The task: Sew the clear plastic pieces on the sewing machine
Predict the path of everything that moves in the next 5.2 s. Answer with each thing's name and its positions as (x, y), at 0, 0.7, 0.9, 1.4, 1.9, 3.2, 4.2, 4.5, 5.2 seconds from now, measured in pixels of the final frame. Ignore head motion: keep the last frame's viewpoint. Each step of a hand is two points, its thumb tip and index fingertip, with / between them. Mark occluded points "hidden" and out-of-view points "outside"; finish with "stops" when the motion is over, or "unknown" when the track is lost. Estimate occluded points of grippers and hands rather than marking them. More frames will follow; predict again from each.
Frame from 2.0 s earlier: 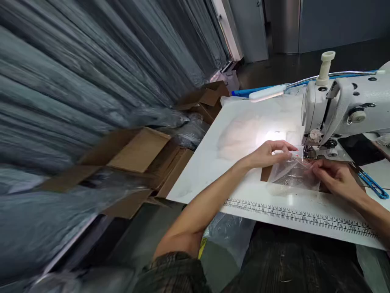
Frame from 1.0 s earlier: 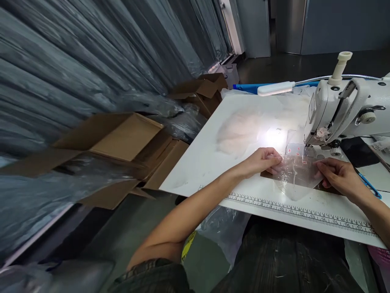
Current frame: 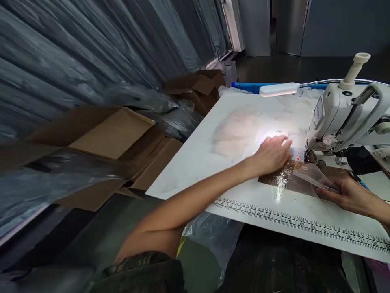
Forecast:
clear plastic piece: (313, 177) (317, 174) (317, 174) (319, 178) (285, 178) (288, 169) (297, 171) stops
left hand: (291, 155)/(290, 150) (297, 156)/(297, 160) (297, 185)/(302, 193) (302, 192)/(305, 187) (285, 143)/(283, 150) (297, 151)/(297, 151) (297, 175)/(296, 177) (299, 175)/(299, 175) (297, 177)/(299, 179)

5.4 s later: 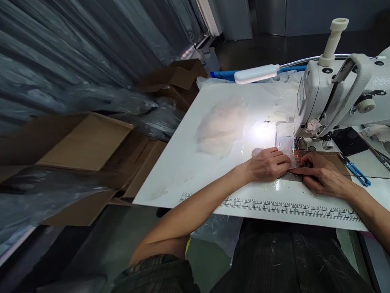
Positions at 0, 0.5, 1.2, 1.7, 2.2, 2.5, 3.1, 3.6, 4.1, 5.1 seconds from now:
left hand: (288, 166)/(288, 168) (286, 168)/(282, 170) (286, 167)/(285, 167) (288, 169)/(289, 170) (288, 170)/(290, 170) (288, 168)/(288, 168) (288, 169)/(288, 169) (288, 168)/(287, 169) (291, 180)/(289, 164) (289, 171)/(288, 156)
right hand: (304, 175)/(289, 174) (302, 163)/(290, 156) (304, 164)/(292, 160) (302, 164)/(293, 159) (303, 164)/(293, 159) (306, 165)/(293, 162) (305, 166)/(292, 162) (308, 166)/(293, 162) (304, 170)/(291, 169) (304, 169)/(292, 168)

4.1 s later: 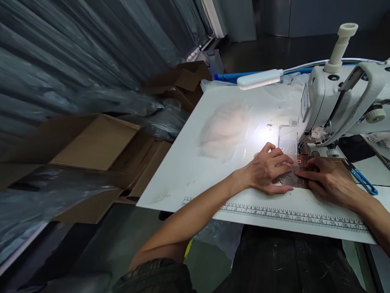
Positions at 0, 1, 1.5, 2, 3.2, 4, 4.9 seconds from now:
clear plastic piece: (288, 167) (290, 167) (291, 166) (292, 159) (291, 157) (293, 158) (291, 148)
left hand: (294, 187)/(292, 170) (292, 177)/(291, 161) (294, 177)/(294, 158) (296, 163)/(295, 152) (295, 163)/(297, 151) (292, 174)/(293, 171) (289, 175)/(294, 170)
right hand: (308, 177)/(294, 174) (308, 176)/(295, 173) (308, 176)/(295, 173) (307, 171)/(295, 165) (308, 168)/(296, 163) (308, 168)/(296, 162) (306, 168)/(296, 159)

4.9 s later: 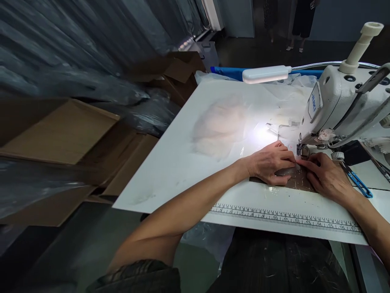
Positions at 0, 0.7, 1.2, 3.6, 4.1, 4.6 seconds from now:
clear plastic piece: (291, 150) (291, 144) (289, 141) (279, 144) (280, 142) (288, 139)
left hand: (289, 177)/(293, 171) (289, 169)/(292, 161) (290, 169)/(293, 157) (279, 136)/(285, 130) (274, 135)/(286, 129) (288, 148)/(282, 147)
right hand: (305, 170)/(295, 161) (304, 167)/(297, 158) (313, 155)/(306, 160) unknown

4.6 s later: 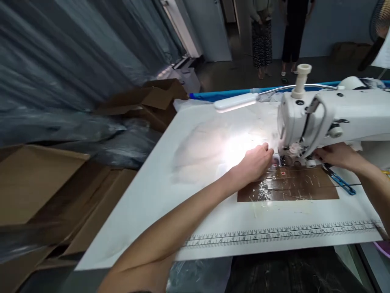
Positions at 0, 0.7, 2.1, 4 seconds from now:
clear plastic piece: (271, 151) (263, 173) (253, 178) (263, 182)
blue thread snips: (341, 181) (311, 177) (313, 184) (289, 174)
left hand: (272, 161)/(266, 161) (272, 187)/(270, 190) (277, 206)/(278, 203) (210, 206)/(218, 207)
right hand: (317, 151)/(318, 154) (304, 177)/(306, 182) (301, 183)/(315, 190) (281, 172)/(295, 186)

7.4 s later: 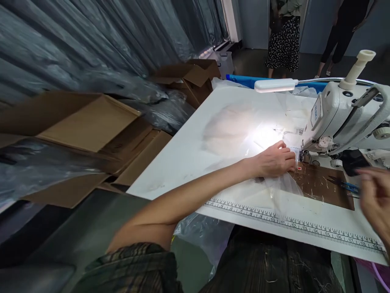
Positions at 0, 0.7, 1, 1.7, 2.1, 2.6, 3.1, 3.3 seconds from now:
clear plastic piece: (277, 183) (277, 182) (277, 182) (276, 182) (277, 182) (279, 184) (280, 173) (279, 173)
left hand: (296, 166)/(287, 166) (294, 157)/(285, 158) (295, 158)/(286, 160) (293, 156)/(285, 160) (294, 158)/(285, 161) (298, 159)/(294, 162) (294, 147)/(291, 150) (285, 135)/(288, 130)
right hand: (353, 174)/(349, 166) (300, 155)/(301, 156) (303, 156)/(301, 160) (303, 156)/(301, 156) (302, 155)/(301, 156) (304, 164)/(306, 169) (316, 175)/(309, 170) (316, 174)/(310, 171)

